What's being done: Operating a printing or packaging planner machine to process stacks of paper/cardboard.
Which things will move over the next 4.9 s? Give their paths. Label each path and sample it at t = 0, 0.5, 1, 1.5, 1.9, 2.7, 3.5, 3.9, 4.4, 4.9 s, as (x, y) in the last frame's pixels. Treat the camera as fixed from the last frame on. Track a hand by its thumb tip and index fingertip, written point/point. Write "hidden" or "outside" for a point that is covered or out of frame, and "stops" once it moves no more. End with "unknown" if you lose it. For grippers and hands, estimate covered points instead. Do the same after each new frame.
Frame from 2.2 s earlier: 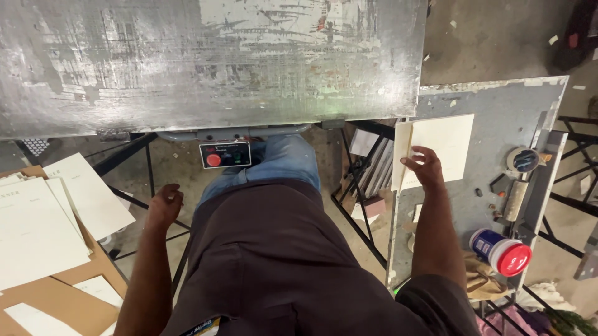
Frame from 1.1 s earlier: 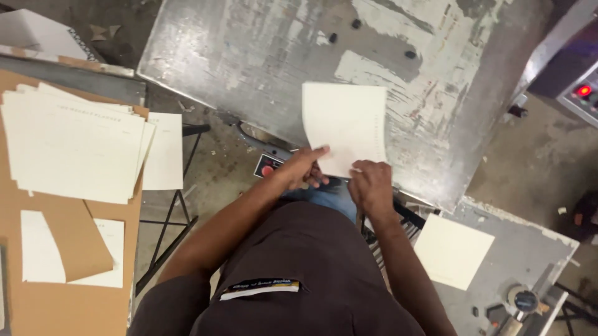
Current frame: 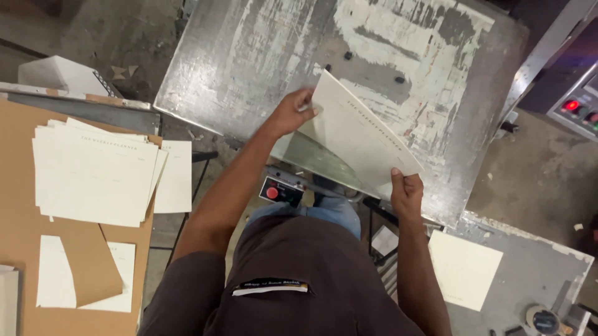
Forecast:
stack of white weekly planner sheets: (355, 135) (365, 142) (366, 148) (358, 146) (372, 135) (357, 117) (354, 120) (362, 121) (357, 120) (369, 105)
left hand: (315, 110)/(314, 89) (314, 135)/(318, 121) (316, 139)/(318, 131) (312, 139)/(315, 131) (303, 114)/(301, 95) (312, 141)/(311, 128) (299, 155)/(292, 137) (296, 208)/(294, 206) (300, 225)/(300, 215) (290, 216)/(289, 212)
right hand: (396, 170)/(396, 159) (395, 164)/(405, 152) (396, 168)/(408, 153) (409, 164)/(408, 153) (405, 171)/(403, 165) (378, 155)/(375, 151) (377, 144)/(385, 140) (379, 150)/(399, 144) (375, 146)/(382, 135) (385, 114)/(407, 95)

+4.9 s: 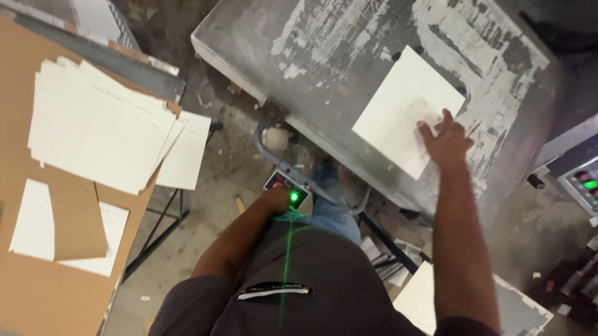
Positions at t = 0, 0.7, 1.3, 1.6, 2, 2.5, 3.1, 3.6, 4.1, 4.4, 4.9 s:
stack of white weekly planner sheets: (408, 111) hidden hidden hidden (432, 90) (393, 122) (392, 125) (391, 124) (394, 127) (406, 124) (388, 102)
left hand: (289, 203)/(289, 198) (252, 184)/(251, 178) (272, 177)/(272, 172) (300, 169)/(304, 163) (348, 153)/(354, 140) (344, 142)/(337, 128) (343, 141)/(337, 130) (342, 140)/(337, 127) (349, 162)/(351, 129) (360, 159)/(376, 144) (319, 107)/(326, 97)
right hand: (421, 124)/(448, 110) (384, 200)/(390, 194) (380, 227)/(383, 226) (396, 199)/(398, 191) (435, 180)/(440, 172) (415, 176)/(409, 175) (408, 171)/(404, 173) (413, 169)/(404, 170) (405, 173)/(403, 168) (414, 167)/(412, 160) (443, 161)/(450, 153)

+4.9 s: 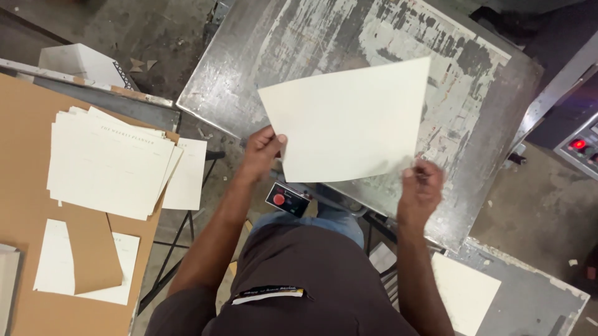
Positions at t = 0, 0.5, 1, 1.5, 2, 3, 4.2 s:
stack of white weekly planner sheets: (348, 123) (332, 135) (331, 136) (340, 140) (360, 172) (239, 137) (296, 152)
left hand: (285, 137)/(290, 127) (274, 149)/(279, 139) (274, 149)/(278, 138) (296, 159)/(305, 147) (326, 213)/(335, 198) (224, 183)/(222, 171) (249, 179)/(254, 169)
right hand: (404, 170)/(410, 162) (384, 154)/(391, 141) (384, 156)/(389, 144) (390, 157)/(380, 146) (381, 202)/(380, 190) (350, 187)/(352, 171) (344, 157)/(344, 143)

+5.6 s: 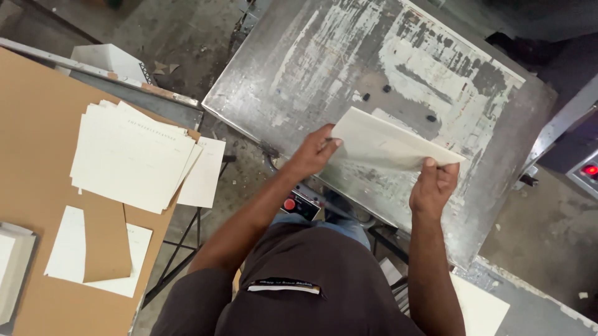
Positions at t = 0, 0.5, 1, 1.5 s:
stack of white weekly planner sheets: (388, 145) (379, 150) (363, 143) (254, 130)
left hand: (340, 142)/(344, 134) (333, 145)/(335, 134) (317, 158)/(319, 150) (233, 166)/(232, 157)
right hand: (430, 161)/(436, 153) (407, 162)/(423, 150) (387, 159)/(391, 151) (371, 173)/(373, 161)

